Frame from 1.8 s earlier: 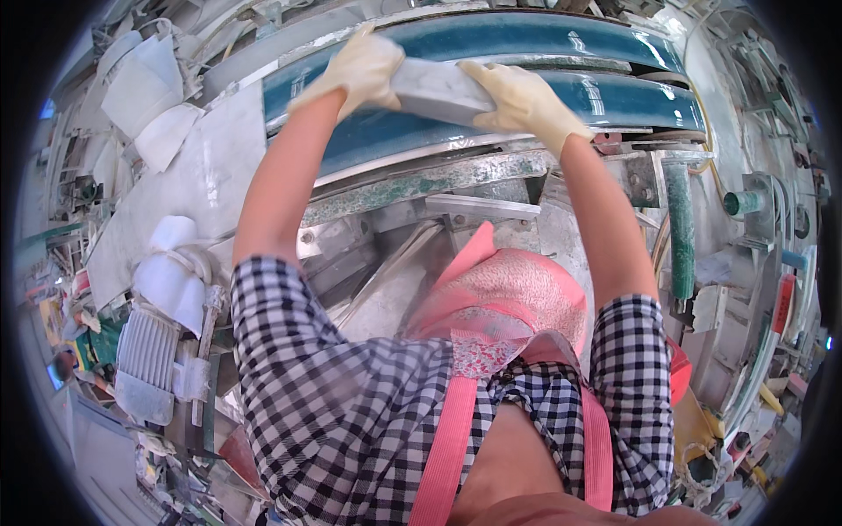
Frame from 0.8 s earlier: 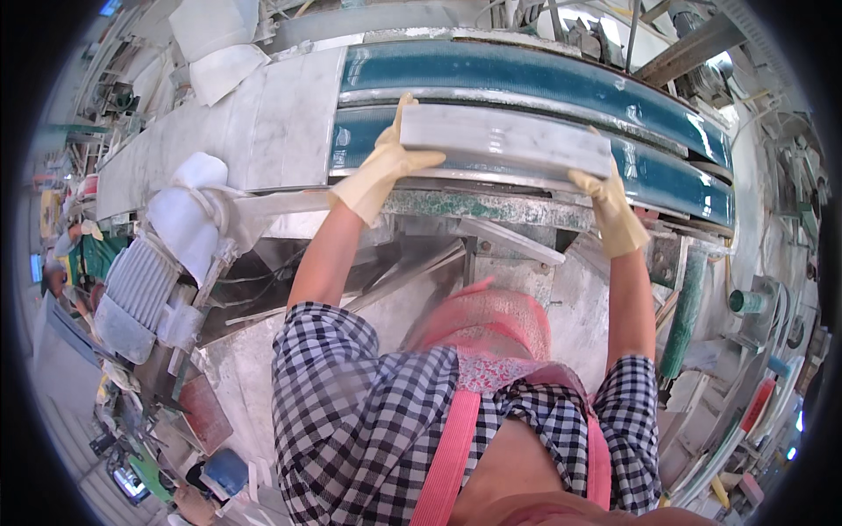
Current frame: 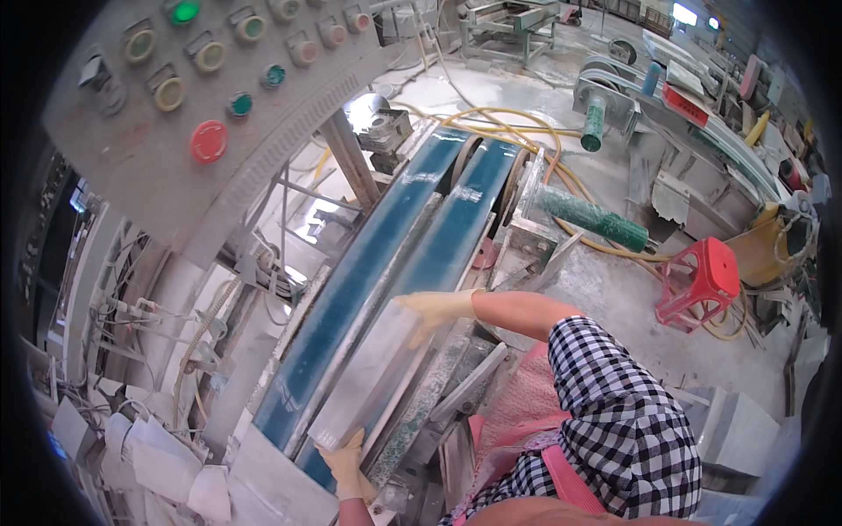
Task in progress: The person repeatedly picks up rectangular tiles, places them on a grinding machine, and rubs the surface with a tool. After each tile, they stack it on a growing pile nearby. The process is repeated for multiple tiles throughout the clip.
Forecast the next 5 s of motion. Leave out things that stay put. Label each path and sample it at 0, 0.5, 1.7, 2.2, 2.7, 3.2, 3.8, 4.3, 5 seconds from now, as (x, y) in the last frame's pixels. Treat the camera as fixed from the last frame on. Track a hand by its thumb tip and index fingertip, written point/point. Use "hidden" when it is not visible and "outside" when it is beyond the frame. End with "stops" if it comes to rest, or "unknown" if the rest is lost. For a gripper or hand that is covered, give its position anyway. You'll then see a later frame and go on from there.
stack of white marble tiles: (368, 373) (468, 385) (711, 407) (697, 409) (694, 411) (700, 408) stops
left hand: (361, 430)/(316, 426) (411, 445)/(391, 420) (713, 376)/(702, 370) (700, 382)/(689, 376) (694, 381)/(681, 376) (694, 377)/(681, 368) (622, 304)/(614, 303) (616, 303)/(604, 298) (649, 294)/(642, 292)
right hand: (414, 347)/(395, 313) (505, 345)/(497, 342) (697, 450)/(680, 455) (685, 444)/(662, 457) (678, 446)/(662, 460) (674, 416)/(669, 407) (672, 406)/(667, 398) (676, 390)/(671, 382) (610, 459)/(597, 459)

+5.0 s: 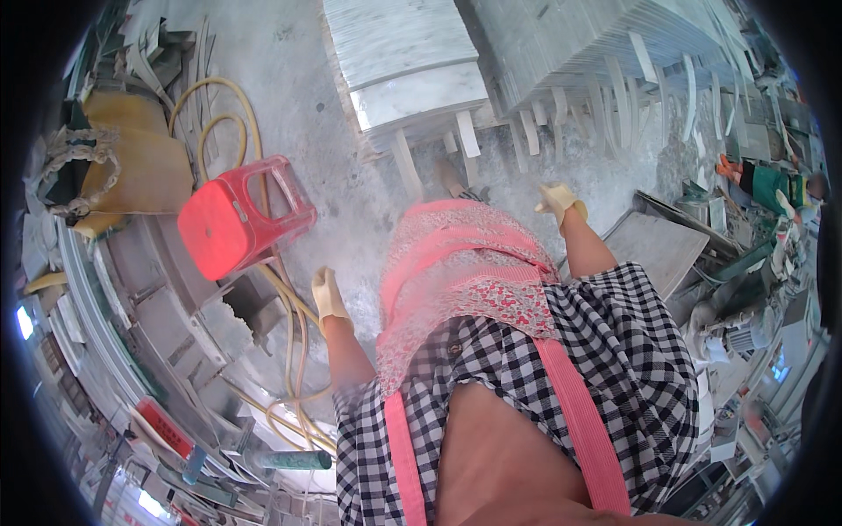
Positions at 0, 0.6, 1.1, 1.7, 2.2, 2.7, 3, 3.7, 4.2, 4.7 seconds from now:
left hand: (329, 270)/(326, 266) (376, 328)/(376, 332) (386, 296)/(380, 300) (425, 331)/(427, 329) (433, 329)/(440, 327) (426, 328)/(437, 328) (438, 342)/(437, 340) (438, 348)/(441, 346) (428, 347)/(428, 346) (428, 343)/(427, 343)
right hand: (535, 182)/(536, 191) (461, 128)/(454, 132) (438, 130)/(428, 134) (423, 149)/(434, 157) (431, 110)/(432, 117) (454, 67)/(447, 68) (474, 79)/(472, 80) (449, 98)/(459, 96) (456, 104)/(460, 107) (460, 120)/(460, 103)

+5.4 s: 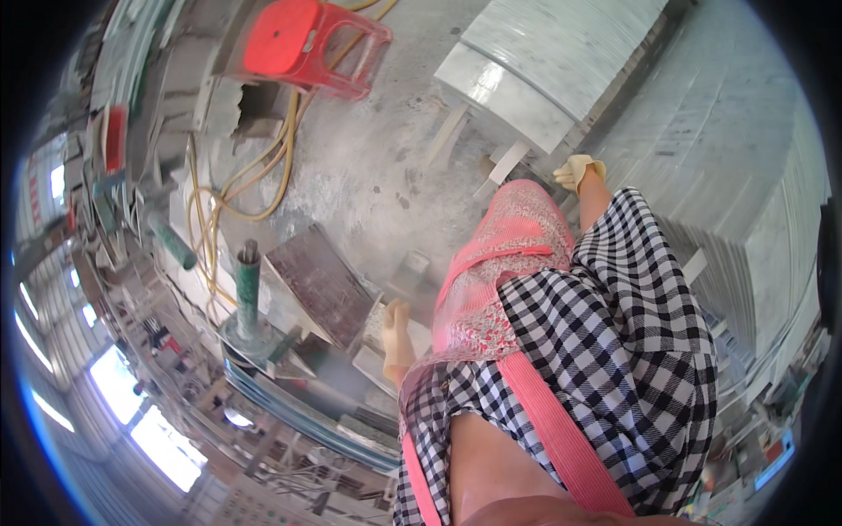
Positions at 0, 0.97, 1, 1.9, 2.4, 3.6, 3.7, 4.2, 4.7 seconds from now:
left hand: (397, 307)/(397, 300) (441, 364)/(444, 359) (439, 364)/(442, 360) (430, 371)/(430, 366) (439, 385)/(439, 379) (517, 420)/(518, 411) (502, 436)/(503, 429) (438, 475)/(434, 466) (459, 480)/(458, 474)
right hand: (565, 159)/(557, 167) (450, 121)/(421, 99) (444, 115)/(413, 93) (455, 93)/(448, 92) (429, 246)/(419, 231) (362, 354)/(364, 349) (358, 354)/(359, 350) (323, 349)/(317, 347) (336, 443)/(332, 439)

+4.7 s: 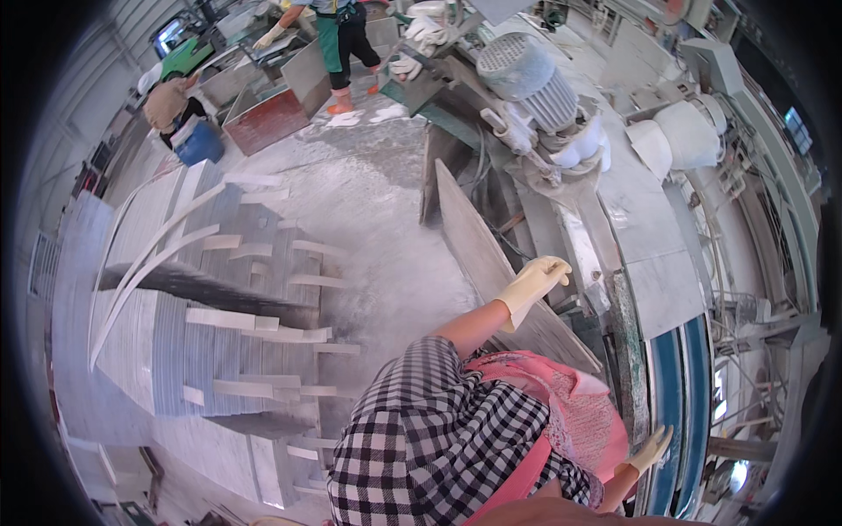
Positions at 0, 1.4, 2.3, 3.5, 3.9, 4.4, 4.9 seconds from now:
left hand: (567, 267)/(568, 269) (558, 284)/(561, 290) (558, 286)/(561, 291) (557, 289)/(561, 295) (557, 290)/(560, 296) (557, 292)/(559, 297) (565, 296)/(567, 303)
right hand: (666, 427)/(672, 424) (651, 419)/(657, 422) (656, 423)/(657, 426) (655, 430)/(655, 433) (656, 431)/(655, 436) (655, 434)/(655, 438) (653, 438)/(651, 444)

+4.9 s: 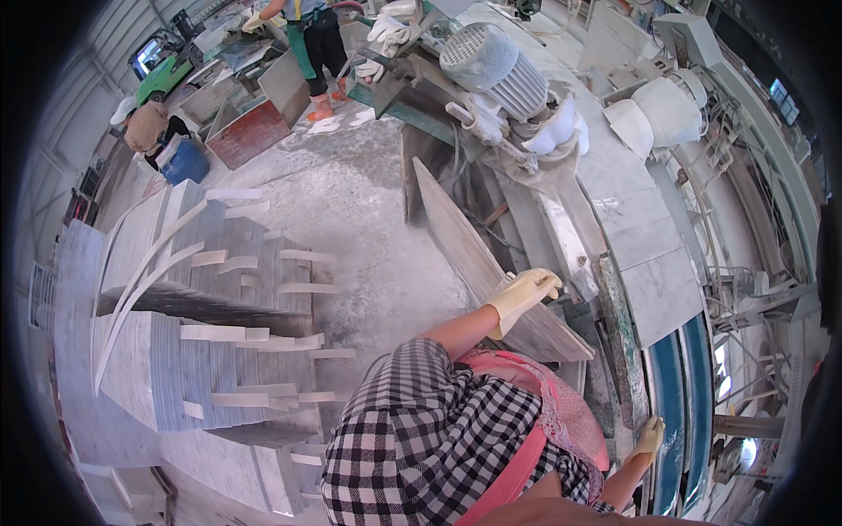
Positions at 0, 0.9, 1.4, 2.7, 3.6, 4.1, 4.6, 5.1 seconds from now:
stack of white marble tiles: (662, 299) (662, 299) (659, 304) (685, 316) (677, 298) (677, 309) (681, 310) (685, 302)
white marble tile: hidden hidden hidden hidden (645, 251) (638, 270) (640, 282) (658, 269)
left hand: (555, 279)/(557, 286) (584, 293)/(583, 299) (580, 274)/(582, 278) (660, 314)/(671, 278) (660, 299)/(657, 297) (662, 289)/(667, 271) (662, 308)/(670, 266) (683, 258)/(685, 259)
right hand: (654, 415)/(652, 421) (670, 401)/(672, 404) (681, 324)/(678, 332) (666, 337)/(672, 335) (671, 318)/(674, 317) (669, 334)/(684, 334) (672, 337)/(684, 336) (665, 325)/(677, 327)

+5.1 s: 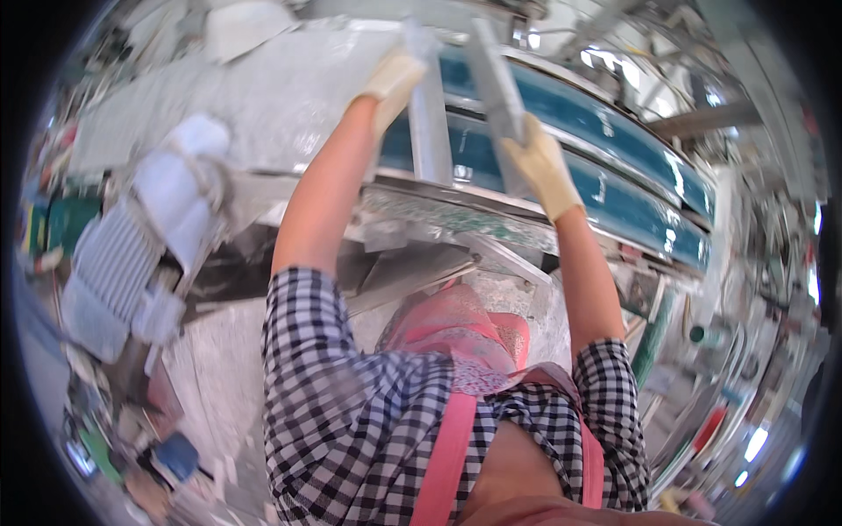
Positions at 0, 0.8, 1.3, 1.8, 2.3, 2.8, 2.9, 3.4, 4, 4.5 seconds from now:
stack of white marble tiles: (500, 103) (490, 106) (483, 97) (486, 94) (496, 93) (498, 90) (499, 94) (488, 88) (481, 145) (483, 147)
white marble tile: (345, 99) (354, 101) (381, 88) hidden hidden hidden hidden hidden hidden hidden
white marble tile: hidden (280, 95) (280, 95) (294, 87) (300, 88) (390, 87) (432, 98) hidden hidden hidden
left hand: (439, 60)/(445, 50) (391, 97)/(362, 73) (361, 58)/(373, 51) (353, 83)/(340, 56) (327, 83)/(311, 72) (373, 70)/(375, 66) (414, 76)/(421, 75) (460, 38)/(502, 31) (427, 154)/(418, 121) (413, 161)/(398, 94)
right hand: (505, 139)/(521, 117) (501, 136)/(518, 118) (474, 118)/(482, 120) (484, 133)/(485, 124) (493, 137)/(502, 130) (486, 126)/(503, 125) (477, 129)/(507, 124) (495, 149)/(515, 121) (533, 179)/(516, 129) (549, 182)/(566, 154)

